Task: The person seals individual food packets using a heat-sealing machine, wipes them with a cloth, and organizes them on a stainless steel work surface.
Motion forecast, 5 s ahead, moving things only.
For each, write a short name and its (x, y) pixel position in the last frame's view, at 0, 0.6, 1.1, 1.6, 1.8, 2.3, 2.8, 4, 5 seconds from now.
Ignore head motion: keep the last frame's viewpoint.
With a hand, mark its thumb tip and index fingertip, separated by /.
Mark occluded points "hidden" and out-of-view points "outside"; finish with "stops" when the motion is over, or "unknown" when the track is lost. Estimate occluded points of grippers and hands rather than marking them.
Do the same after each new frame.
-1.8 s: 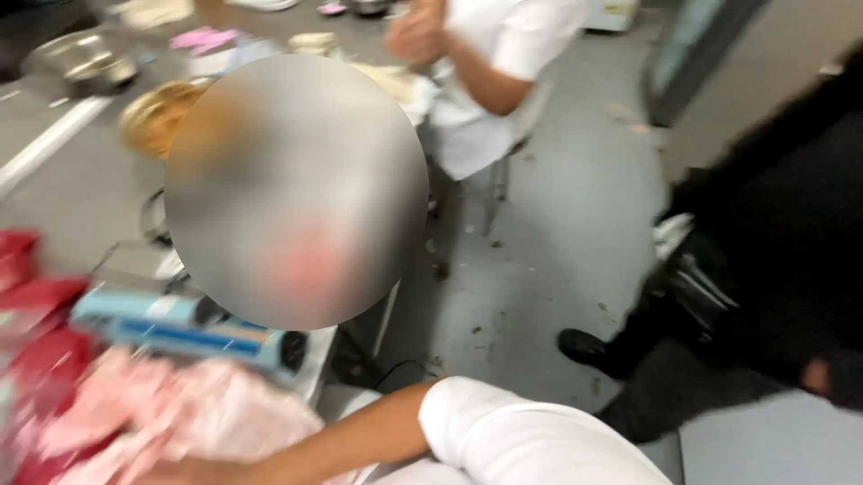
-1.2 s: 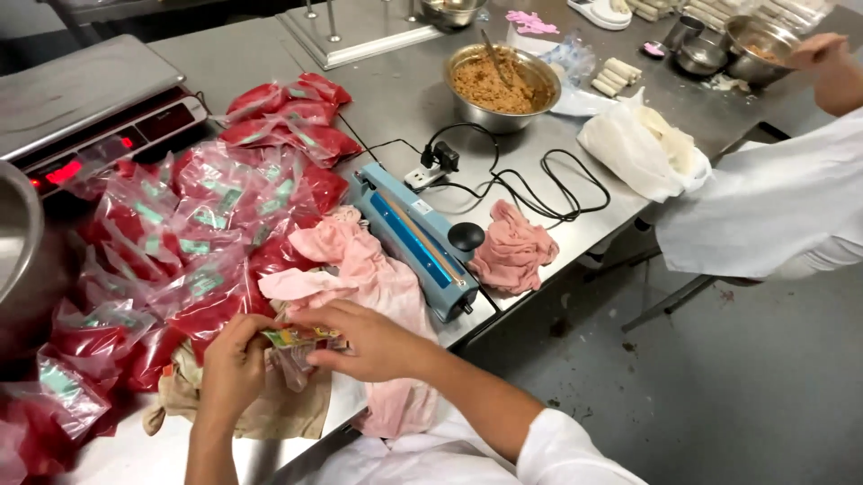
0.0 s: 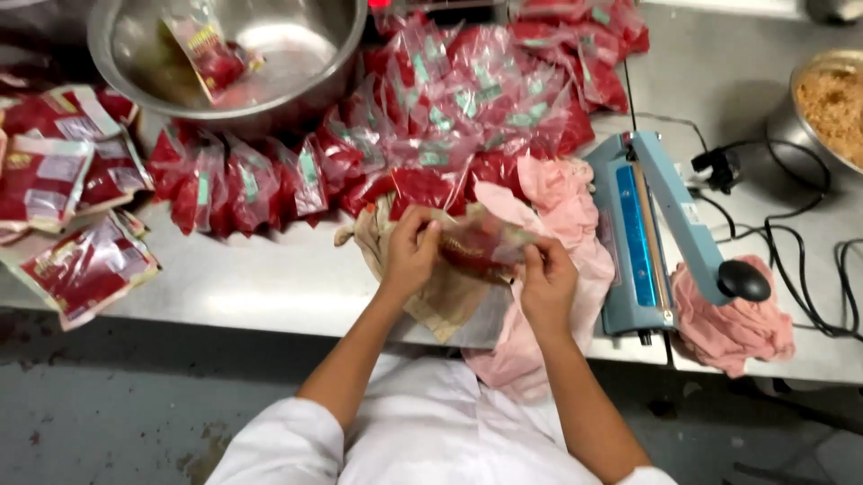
red chicken food packet: (479, 245) (464, 257) (463, 250) (451, 251) (452, 253) (455, 257) (458, 261) (444, 248) (433, 270)
large light pink cloth: (556, 263) (556, 263) (542, 268) (508, 252) (474, 265) (494, 286) (506, 291) (533, 232) (533, 232)
left hand: (440, 220)/(446, 220) (417, 232)/(425, 240) (429, 222)/(431, 214) (425, 222)/(431, 220) (424, 234)/(423, 234) (430, 236)/(441, 242) (441, 240)/(444, 248) (401, 233)/(399, 231) (400, 254)/(402, 268)
right hand: (527, 244)/(521, 243) (518, 256)/(514, 260) (514, 237)/(507, 196) (489, 223)/(524, 178) (400, 259)/(407, 181) (444, 268)/(443, 232) (479, 265)/(475, 235) (488, 223)/(485, 228) (447, 247)/(442, 242)

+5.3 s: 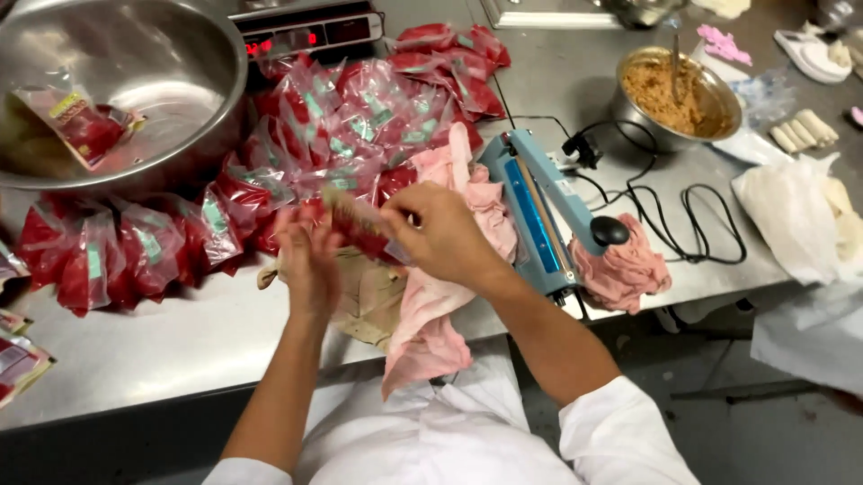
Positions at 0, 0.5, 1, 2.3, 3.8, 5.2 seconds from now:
red chicken food packet: (364, 225) (523, 291) (510, 216) (506, 213) (508, 206) (464, 223)
left hand: (298, 226)/(294, 209) (502, 285)/(497, 279) (501, 214)/(489, 208) (490, 204)/(488, 206) (496, 195)/(494, 195) (456, 213)/(452, 207)
right hand: (384, 220)/(384, 224) (568, 279)/(562, 284) (549, 198)/(543, 200) (576, 242)/(573, 235) (571, 243)/(562, 247) (540, 216)/(548, 183)

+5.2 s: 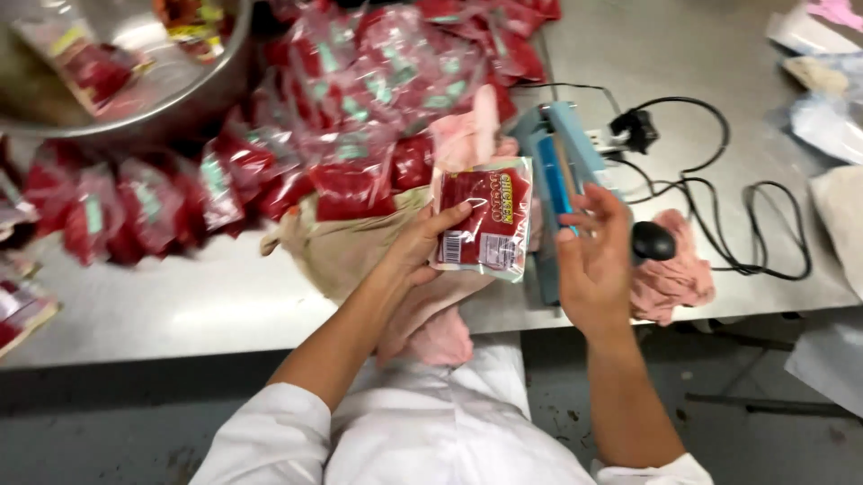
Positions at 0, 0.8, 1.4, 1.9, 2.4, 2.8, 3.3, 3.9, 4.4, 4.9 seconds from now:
red chicken food packet: (483, 220) (347, 269) (335, 261) (335, 261) (335, 261) (335, 261) (347, 260) (344, 256) (342, 262) (346, 253)
large light pink cloth: (456, 229) (466, 231) (473, 210) (487, 190) (459, 194) (481, 197) (469, 220) (471, 214) (478, 207) (483, 219)
left hand: (474, 208)/(472, 200) (378, 271)/(377, 235) (407, 291)/(412, 268) (447, 212)/(471, 199) (417, 199)/(427, 199) (444, 202)/(458, 203) (364, 339)/(375, 313) (360, 340)/(371, 319) (367, 330)/(369, 311) (381, 296)/(371, 288)
right hand: (569, 230)/(584, 191) (466, 256)/(458, 240) (433, 320)/(430, 272) (464, 211)/(469, 166) (430, 260)/(438, 211) (432, 272)/(441, 215) (380, 330)/(354, 293) (375, 317)/(371, 302) (397, 252)/(399, 244) (410, 300)/(403, 278)

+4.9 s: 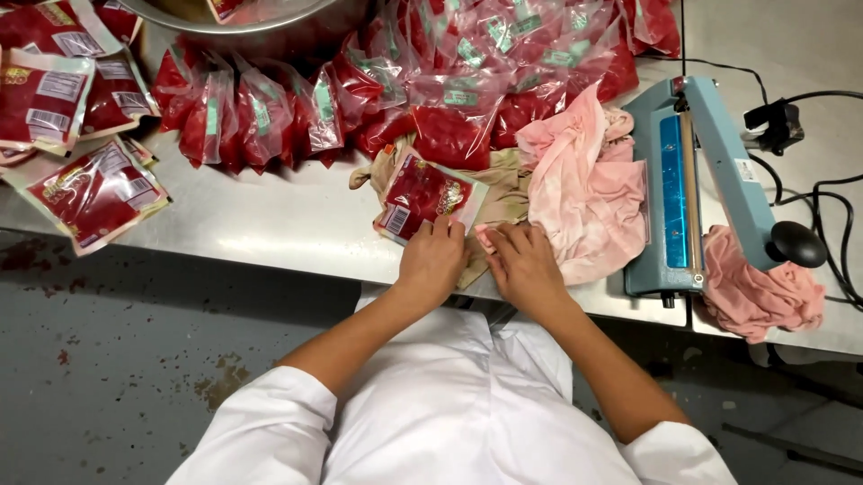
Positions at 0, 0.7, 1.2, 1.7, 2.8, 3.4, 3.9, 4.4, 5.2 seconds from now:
large light pink cloth: (584, 189) (585, 187) (579, 189) (579, 193) (577, 189) (582, 189) (583, 184) (589, 182) (587, 166)
left hand: (458, 248)/(451, 238) (448, 247)/(441, 245) (450, 233)/(443, 244) (439, 269)/(438, 264) (443, 272)/(443, 269) (442, 271)/(443, 267) (441, 271)/(442, 268) (447, 261)/(443, 257) unknown
right hand: (489, 257)/(487, 234) (509, 239)/(496, 226) (475, 237)/(467, 222) (466, 248)/(456, 239) (477, 243)/(461, 228) (478, 251)/(459, 236) (498, 206)/(484, 183) (513, 214)/(499, 196) (476, 230)/(466, 218)

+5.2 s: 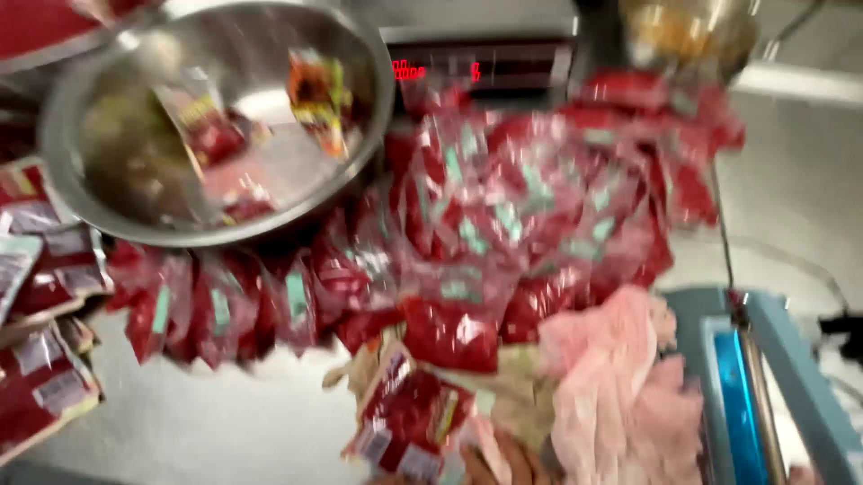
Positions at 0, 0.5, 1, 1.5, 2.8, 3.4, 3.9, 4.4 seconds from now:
red chicken food packet: hidden hidden (418, 425) (415, 429) (416, 407) (422, 435) (421, 443) (419, 447)
large light pink cloth: (620, 391) (628, 399) (625, 406) (627, 429) (633, 422) (611, 433) (619, 409) (616, 424)
right hand: (478, 464)/(465, 444) (469, 474)/(472, 443) outside/(468, 451) outside/(466, 453) (477, 453)/(464, 443) outside/(447, 460) (480, 424)/(468, 375) (463, 447)/(459, 400)

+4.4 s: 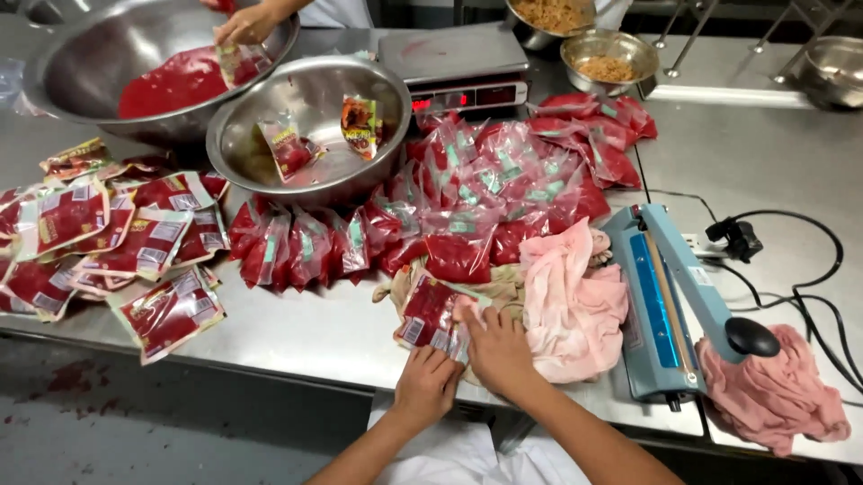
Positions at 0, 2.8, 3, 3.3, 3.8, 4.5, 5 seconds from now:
red chicken food packet: (440, 317) (92, 231) stops
red chicken food packet: (287, 147) (290, 135) (294, 115) (356, 157) (441, 318) (441, 317) (443, 325)
large light pink cloth: (572, 304) hidden (577, 280) (555, 290) (568, 301) stops
left hand: (458, 369)/(453, 376) (298, 129)/(301, 128) (306, 105)/(313, 100) (370, 138)/(368, 135) (422, 311)/(425, 298) (399, 297)/(406, 303) (396, 309)/(401, 311)

